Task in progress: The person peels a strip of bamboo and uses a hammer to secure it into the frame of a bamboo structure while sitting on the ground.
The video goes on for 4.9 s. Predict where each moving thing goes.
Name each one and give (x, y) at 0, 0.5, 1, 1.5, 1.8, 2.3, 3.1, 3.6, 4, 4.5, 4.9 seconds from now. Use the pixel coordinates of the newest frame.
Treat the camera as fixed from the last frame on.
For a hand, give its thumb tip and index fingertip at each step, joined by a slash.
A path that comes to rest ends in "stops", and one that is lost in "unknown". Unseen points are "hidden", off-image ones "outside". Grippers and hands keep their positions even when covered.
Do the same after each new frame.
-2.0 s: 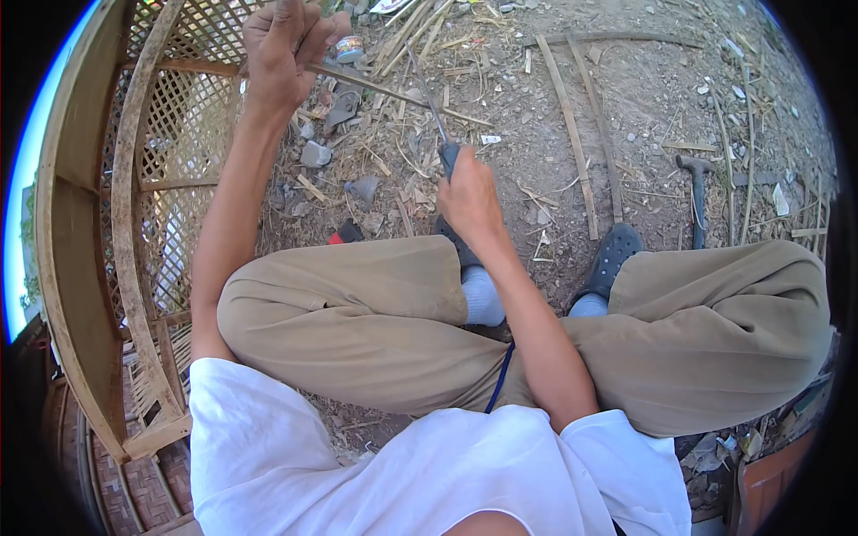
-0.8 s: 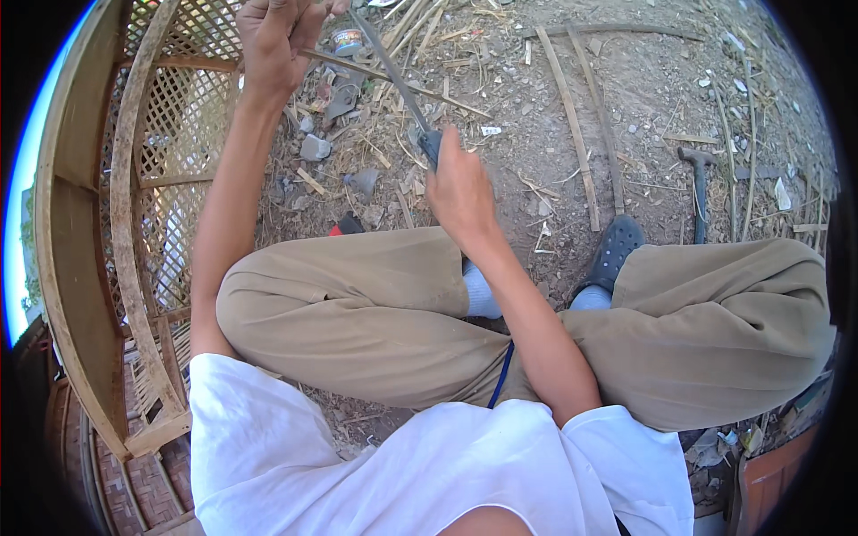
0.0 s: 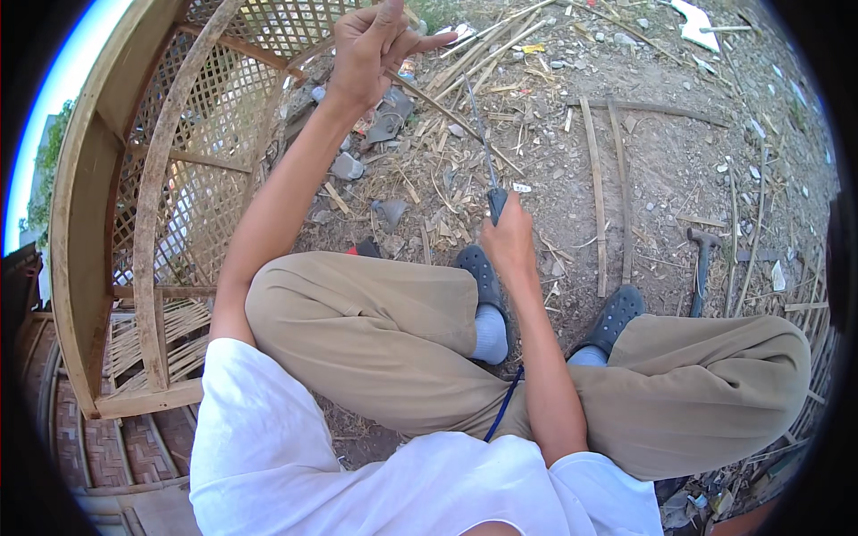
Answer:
machete with dark handle: (491, 172) (493, 172) (492, 170) (493, 171) (494, 170) (496, 168) (498, 167) (493, 164) (485, 151) (504, 174) (521, 189)
thin bamboo strip: (429, 102) (430, 99) (430, 100) (432, 99) (433, 98) (433, 94) (464, 105) (465, 115) stops
left hand: outside/(381, 50) (435, 32)/(419, 11) (434, 34)/(420, 12) (445, 34)/(433, 22) (440, 26)/(433, 18) outside/(385, 25) outside/(384, 48) (383, 2)/(379, 55) (393, 4)/(384, 57) (391, 6)/(378, 56) (386, 8)/(374, 57)
right hand: (490, 218)/(505, 208) (491, 218)/(506, 208) (492, 218)/(507, 207) (493, 218)/(506, 209) (492, 217)/(506, 208) (491, 214)/(504, 208) (486, 210)/(502, 204) (487, 208)/(502, 198) (484, 201)/(499, 187) (500, 212)/(512, 204) (510, 217)/(520, 210)

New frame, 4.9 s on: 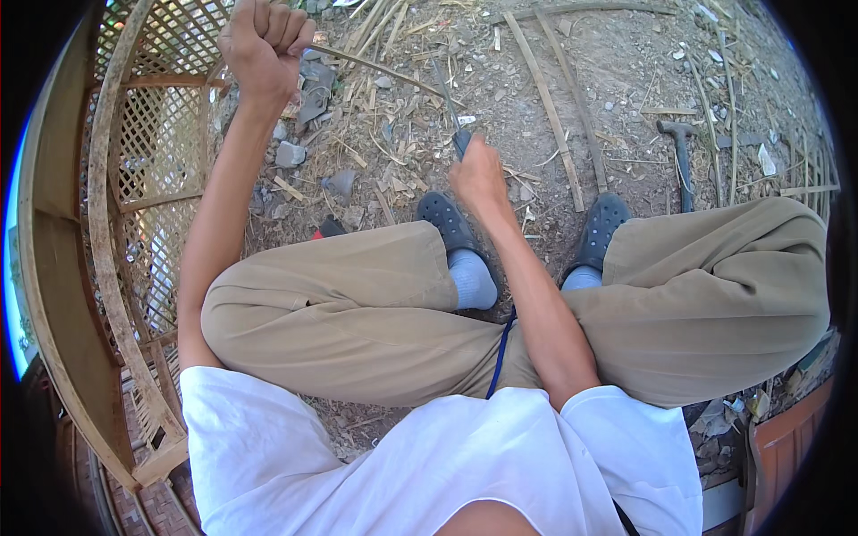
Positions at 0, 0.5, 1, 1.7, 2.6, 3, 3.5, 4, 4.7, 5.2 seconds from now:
machete with dark handle: (454, 121) (463, 132) (409, 102) (414, 105) (467, 120) (498, 145) stops
thin bamboo strip: (365, 62) (359, 67) (340, 57) (355, 54) (299, 43) (312, 105) (321, 171) hidden hidden hidden
left hand: outside/(244, 46) outside/(240, 49) outside/(244, 36) outside/(259, 23) outside/(256, 5) unknown
right hand: (454, 153)/(463, 143) (460, 166)/(470, 156) (414, 153)/(427, 139) (423, 154)/(437, 139) (493, 123)/(500, 109) (526, 64)/(537, 25) (556, 82)/(576, 52) (469, 210)/(489, 180) (491, 333)/(510, 303) (503, 337)/(525, 307)

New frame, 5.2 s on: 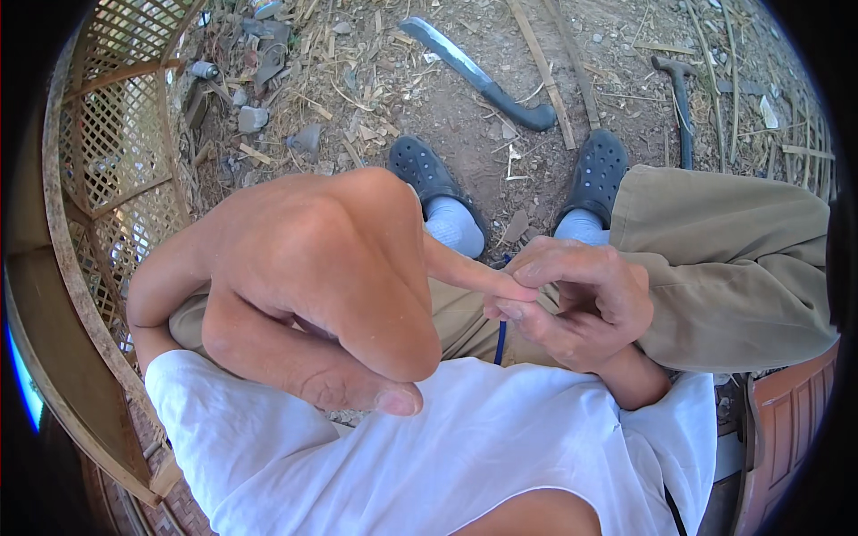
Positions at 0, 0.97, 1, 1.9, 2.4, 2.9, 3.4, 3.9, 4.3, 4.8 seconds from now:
left hand: (399, 404)/(325, 363) (408, 390)/(336, 349) (407, 389)/(333, 348) (395, 363)/(304, 312) (410, 353)/(327, 309) (426, 346)/(346, 313) (344, 244)/(269, 230) unknown
right hand: (497, 306)/(522, 271) (510, 300)/(515, 292) (516, 297)/(518, 292) (520, 280)/(513, 270) (491, 287)/(505, 256) (519, 259)/(501, 253) (563, 240)/(540, 208) (573, 147)/(570, 36) unknown

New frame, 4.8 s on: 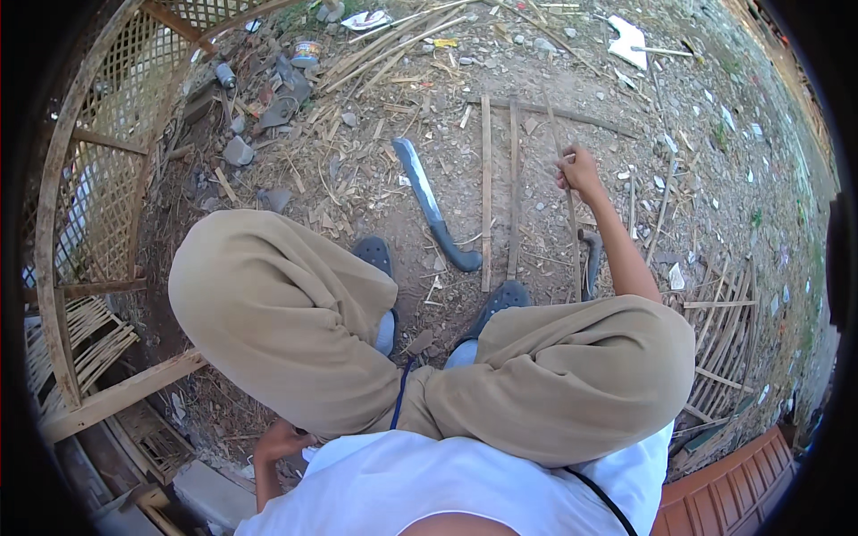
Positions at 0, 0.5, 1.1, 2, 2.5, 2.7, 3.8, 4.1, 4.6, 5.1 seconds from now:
thin bamboo strip: (564, 172) (534, 181) stops
left hand: (318, 441)/(312, 414) (297, 448)/(292, 426) (280, 440)/(288, 428) (329, 182)/(325, 178) (327, 176)/(323, 174) (327, 177)/(322, 175) (319, 154)/(318, 152) (324, 180)/(320, 172) (321, 180)/(319, 173) (309, 177)/(311, 167)
right hand: (556, 159)/(560, 160) (529, 175)/(535, 166) (527, 182)/(534, 170) (515, 297)/(512, 295) (503, 290)/(501, 287) (504, 288)/(501, 286) (506, 286)/(503, 285) (505, 288)/(503, 287) (523, 296)/(519, 294) (561, 314)/(556, 311)

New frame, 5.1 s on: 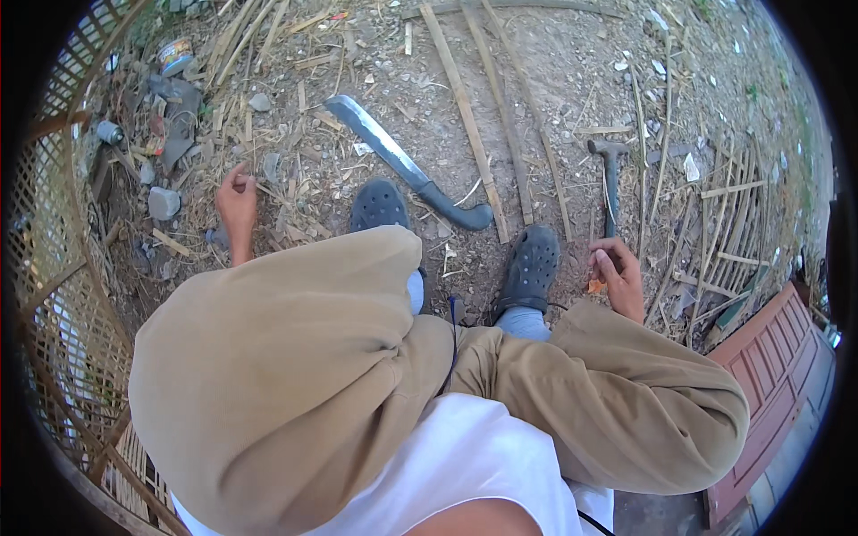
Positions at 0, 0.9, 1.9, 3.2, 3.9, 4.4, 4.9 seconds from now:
left hand: (251, 180)/(247, 168) (297, 90)/(300, 82) (362, 117)/(365, 115) (380, 101)/(382, 101) (376, 99)/(378, 98) (415, 33)/(415, 34) (326, 96)/(329, 96)
right hand: (598, 252)/(591, 249) (577, 199)/(576, 198) (537, 142)/(540, 134) (551, 159)/(556, 147) (576, 193)/(579, 182) (608, 189)/(608, 181) (537, 178)/(543, 179)

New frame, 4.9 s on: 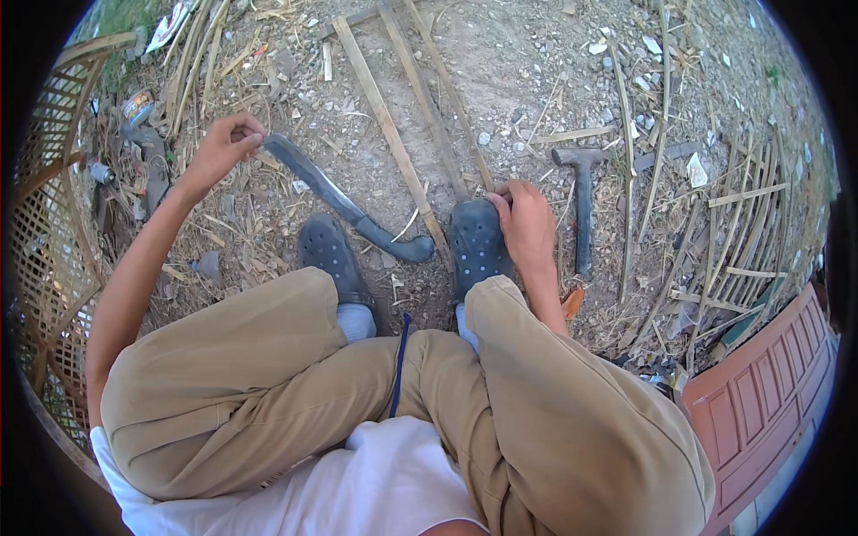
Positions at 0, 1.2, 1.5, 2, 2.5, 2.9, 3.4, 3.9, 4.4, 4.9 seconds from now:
thin bamboo strip: (453, 94) (496, 84) (588, 123) (586, 140) stops
long bamboo strip: (629, 163) (629, 163) (629, 163) (632, 168) (663, 178) (546, 136) (481, 104) (475, 110) (475, 111) (474, 98)
left hand: (259, 140)/(263, 138) (273, 169)/(276, 166) (275, 167)/(279, 162) (279, 159)/(282, 155) (285, 154)/(287, 152) (323, 139)/(324, 134) (362, 137)/(365, 134) (360, 130)/(365, 128) (347, 124)/(349, 122) (336, 70)/(334, 72)
right hand: (495, 196)/(504, 195) (530, 194)/(548, 189) (613, 231)/(623, 231) (628, 165)/(640, 154) (658, 184)/(656, 170) (547, 123)/(539, 110) (474, 94)/(476, 69) (476, 103)/(472, 69) (477, 101)/(468, 71) (476, 96)/(472, 93)

